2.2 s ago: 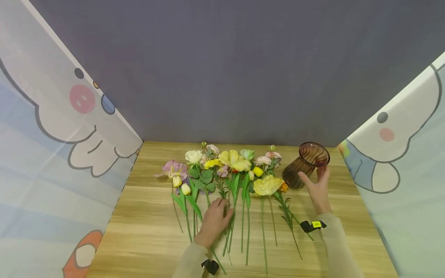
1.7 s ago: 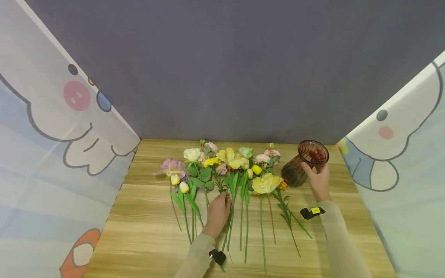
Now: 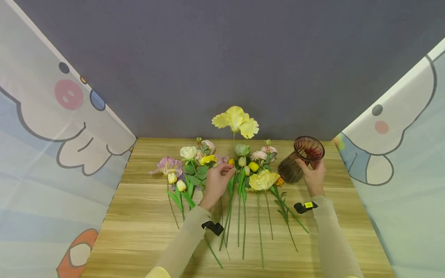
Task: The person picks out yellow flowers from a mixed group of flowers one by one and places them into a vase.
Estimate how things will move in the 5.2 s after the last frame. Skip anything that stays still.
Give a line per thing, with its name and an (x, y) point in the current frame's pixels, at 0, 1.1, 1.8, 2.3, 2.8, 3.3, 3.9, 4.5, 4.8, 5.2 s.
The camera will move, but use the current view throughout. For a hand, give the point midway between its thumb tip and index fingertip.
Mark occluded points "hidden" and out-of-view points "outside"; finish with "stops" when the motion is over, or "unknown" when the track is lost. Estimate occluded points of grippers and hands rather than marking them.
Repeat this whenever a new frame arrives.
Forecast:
yellow iris flower: (235, 124) (293, 66) (319, 93) (304, 128) stops
yellow iris flower: (264, 181) (264, 181) (264, 181) (264, 181) (264, 181) (264, 181) (264, 181) (261, 181) (260, 179) (256, 168)
left hand: (235, 169) (287, 119) (305, 136) (290, 154) (276, 178) (271, 192) (266, 197) (266, 199) (266, 197) (265, 184)

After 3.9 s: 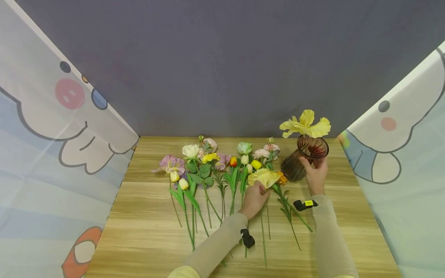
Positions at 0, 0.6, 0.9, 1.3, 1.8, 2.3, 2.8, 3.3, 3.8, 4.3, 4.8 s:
yellow iris flower: (264, 179) (263, 180) (263, 178) (258, 167) (255, 140) (255, 110) (268, 109) (291, 122) (294, 131) stops
left hand: (269, 196) (269, 198) (268, 196) (268, 183) (269, 153) (274, 122) (284, 121) (296, 136) (293, 150) (290, 163) (286, 182)

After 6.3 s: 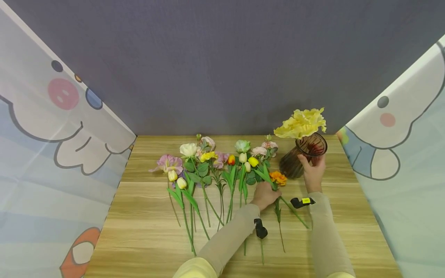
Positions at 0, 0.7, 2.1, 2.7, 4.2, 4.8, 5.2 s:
orange marigold flower: (277, 192) (273, 188) (257, 136) (261, 119) (283, 125) stops
left hand: (278, 198) (279, 195) (261, 139) (268, 122) (293, 133) (272, 155) (269, 168)

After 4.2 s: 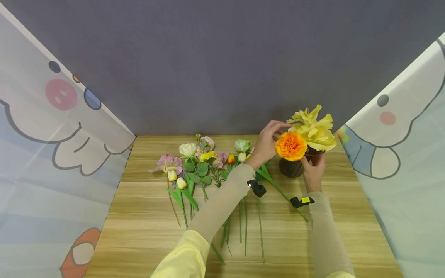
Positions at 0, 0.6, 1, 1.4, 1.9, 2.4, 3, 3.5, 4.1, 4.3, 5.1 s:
bright yellow tulip: (268, 177) (268, 177) (268, 177) (268, 177) (268, 177) (267, 175) (264, 172) (251, 155) (236, 129) (235, 124) (263, 115)
left hand: (293, 132) (271, 154) (269, 168) (268, 185) (272, 186) (274, 186) (271, 181) (258, 161) (242, 133) (243, 129) (270, 122)
right hand: (310, 149) (310, 148) (310, 148) (302, 147) (299, 148) (300, 149) (299, 151) stops

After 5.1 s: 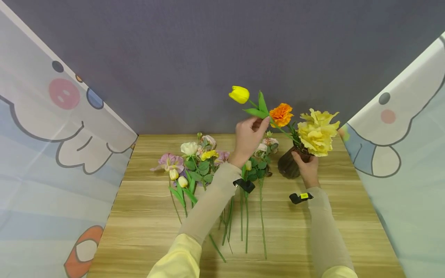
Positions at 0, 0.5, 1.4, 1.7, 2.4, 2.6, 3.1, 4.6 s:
bright yellow tulip: (264, 114) (278, 123) (285, 125) stops
pale yellow tulip: (241, 174) (241, 174) (241, 174) (241, 174) (241, 174) (241, 174) (241, 176) (240, 158)
left hand: (271, 119) (287, 131) (274, 150) (265, 161) (250, 177) (246, 178) (242, 180) (240, 160)

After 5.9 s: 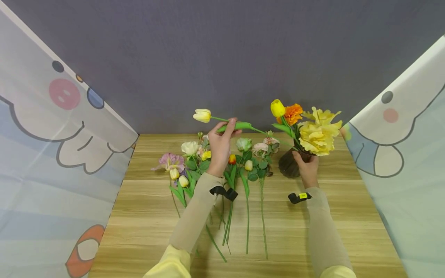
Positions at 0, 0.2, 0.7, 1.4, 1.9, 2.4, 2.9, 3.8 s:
pale yellow tulip: (234, 125) (234, 120) (254, 123) (283, 133) (287, 138) (291, 138) (292, 135) (294, 132)
left hand: (235, 119) (234, 114) (256, 116) (288, 130) (293, 139) (298, 141) (299, 139) (262, 169)

